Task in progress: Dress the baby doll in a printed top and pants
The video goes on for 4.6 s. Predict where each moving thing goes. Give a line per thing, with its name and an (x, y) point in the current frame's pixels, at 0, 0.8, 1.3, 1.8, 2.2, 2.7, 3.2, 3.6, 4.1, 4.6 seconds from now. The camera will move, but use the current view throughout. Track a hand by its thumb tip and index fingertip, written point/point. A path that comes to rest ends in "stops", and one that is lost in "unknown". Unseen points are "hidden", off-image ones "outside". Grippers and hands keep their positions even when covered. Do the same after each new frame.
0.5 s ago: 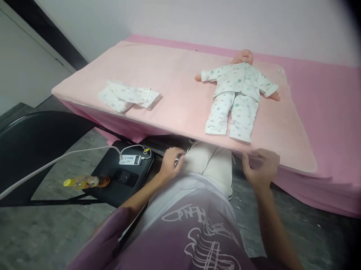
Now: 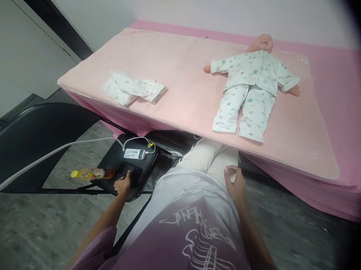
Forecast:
black smartphone: (131, 173) (159, 157) (203, 147) (204, 147) (204, 150) (209, 151) stops
left hand: (130, 170)/(126, 177) (169, 165)/(154, 161) (204, 162)/(193, 146) (197, 156)/(196, 146) (194, 150)/(195, 146) (198, 153)/(198, 144) (199, 152)/(198, 145) (202, 159)/(198, 145) (200, 156)/(198, 145) (200, 155)/(198, 144)
right hand: (226, 171)/(228, 168) (205, 163)/(205, 160) (204, 141)/(201, 139) (206, 142)/(202, 138) (204, 149)/(202, 140) (203, 161)/(204, 145) stops

